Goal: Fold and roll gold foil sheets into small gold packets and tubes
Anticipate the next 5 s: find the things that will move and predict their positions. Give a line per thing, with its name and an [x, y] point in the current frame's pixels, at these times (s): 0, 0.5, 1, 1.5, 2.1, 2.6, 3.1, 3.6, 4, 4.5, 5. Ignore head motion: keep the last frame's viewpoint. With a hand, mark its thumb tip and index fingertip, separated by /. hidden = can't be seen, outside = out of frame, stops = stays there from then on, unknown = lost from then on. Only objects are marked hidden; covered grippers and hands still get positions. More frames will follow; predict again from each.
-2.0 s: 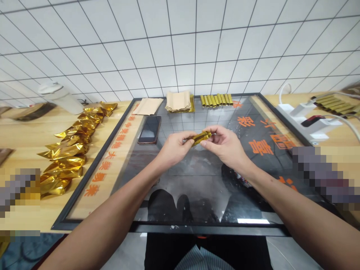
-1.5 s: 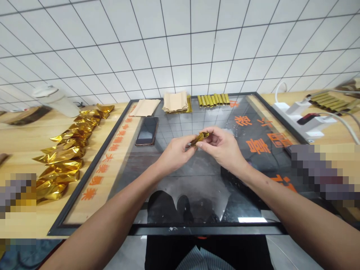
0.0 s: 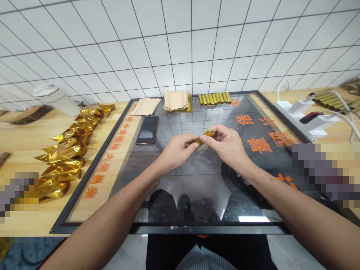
small gold foil sheet: [204, 137] [200, 142] [200, 146] [203, 145] [204, 145] [204, 145] [204, 146] [206, 146] [204, 146] stops
left hand: [198, 143]/[203, 146] [193, 144]/[198, 139] [190, 149]/[197, 143] [192, 148]/[194, 148] [194, 146]/[196, 149] [190, 146]/[197, 150] [193, 142]/[199, 144] [197, 149]/[198, 154] [196, 149]/[198, 152] [196, 151]/[196, 154] [194, 149]/[196, 153]
right hand: [200, 137]/[206, 137] [203, 148]/[202, 142] [207, 144]/[205, 146] [210, 143]/[210, 144] [214, 141]/[213, 144] [214, 136]/[212, 134] [213, 141]/[212, 143] [215, 138]/[212, 140] [214, 151]/[211, 151] [213, 148]/[211, 151] [214, 145]/[213, 148]

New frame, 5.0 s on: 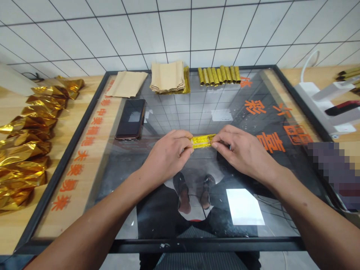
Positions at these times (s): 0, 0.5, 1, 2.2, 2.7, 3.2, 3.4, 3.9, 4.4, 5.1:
left hand: [191, 148]/[192, 152] [188, 145]/[187, 149] [185, 144]/[184, 149] [184, 144]/[183, 150] [184, 145]/[182, 151] [186, 150]/[187, 153] [185, 150]/[186, 154] [185, 148]/[184, 153] [184, 147]/[182, 153] [184, 148]/[189, 148]

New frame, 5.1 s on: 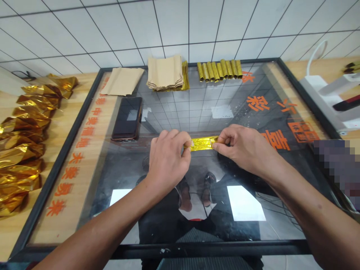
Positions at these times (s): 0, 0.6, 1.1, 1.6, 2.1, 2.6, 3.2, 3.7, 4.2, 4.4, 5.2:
left hand: [184, 148]/[189, 148] [203, 161]/[202, 154] [210, 162]/[206, 148] [208, 163]/[203, 149] [194, 166]/[190, 150] [189, 165]/[189, 150] [199, 167]/[196, 148] [206, 164]/[199, 153] [204, 151]/[201, 148] [205, 147]/[203, 145] [191, 152]/[206, 150]
right hand: [216, 144]/[220, 145] [216, 144]/[221, 144] [234, 142]/[224, 139] [228, 167]/[211, 151] [229, 167]/[212, 151] [232, 166]/[212, 151] [223, 163]/[209, 149] [217, 161]/[209, 152] [230, 157]/[213, 149] [231, 143]/[215, 136] [220, 147]/[208, 146]

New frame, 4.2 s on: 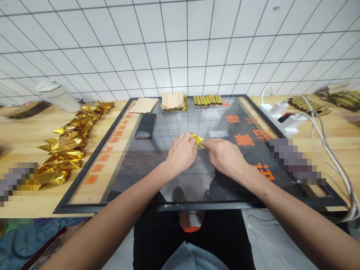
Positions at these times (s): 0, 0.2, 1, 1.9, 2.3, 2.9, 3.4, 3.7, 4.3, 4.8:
small gold foil sheet: [197, 140] [198, 140] [195, 143] [195, 143] [197, 142] [195, 144] [192, 144] stops
left hand: [197, 145]/[195, 145] [197, 143]/[196, 143] [188, 145]/[198, 145] [188, 144]/[191, 149] [193, 148]/[192, 153] [189, 148]/[191, 153] [187, 148]/[188, 151] [186, 147]/[187, 151] [185, 147]/[183, 151] [184, 148]/[182, 153]
right hand: [213, 146]/[202, 144] [213, 138]/[204, 136] [207, 142]/[199, 143] [201, 144]/[202, 147] [202, 144]/[199, 146] [201, 147]/[196, 147] [200, 144]/[197, 146] stops

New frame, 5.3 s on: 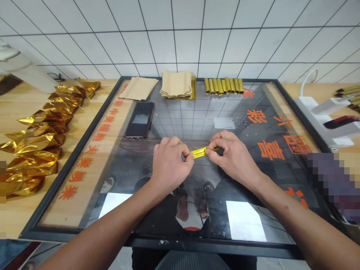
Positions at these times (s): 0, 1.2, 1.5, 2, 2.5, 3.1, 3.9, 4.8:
small gold foil sheet: [199, 152] [200, 152] [203, 151] [202, 150] [202, 151] [204, 149] [205, 149] [198, 153]
left hand: [187, 154]/[186, 161] [188, 156]/[200, 154] [199, 163]/[201, 159] [201, 174]/[207, 163] [200, 175]/[207, 164] [199, 172]/[206, 164] [204, 171]/[207, 164] [190, 178]/[196, 163]
right hand: [209, 149]/[209, 154] [209, 149]/[210, 154] [210, 149]/[210, 153] [209, 149]/[212, 151] [214, 146]/[217, 149] [218, 144]/[222, 146] [218, 141]/[219, 144] [211, 146]/[215, 148]

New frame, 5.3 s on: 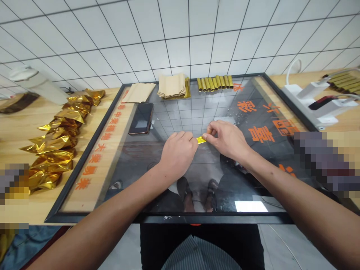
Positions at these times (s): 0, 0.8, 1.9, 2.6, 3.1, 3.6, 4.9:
left hand: [196, 143]/[191, 149] [196, 143]/[191, 147] [186, 140]/[182, 147] [185, 141]/[185, 144] [189, 142]/[188, 145] [191, 141]/[190, 143] [191, 141]/[193, 146]
right hand: [205, 135]/[210, 137] [206, 137]/[206, 139] [205, 135]/[207, 137] [206, 136]/[206, 137] [205, 138]/[205, 140] [201, 138]/[202, 141] [199, 140]/[199, 144]

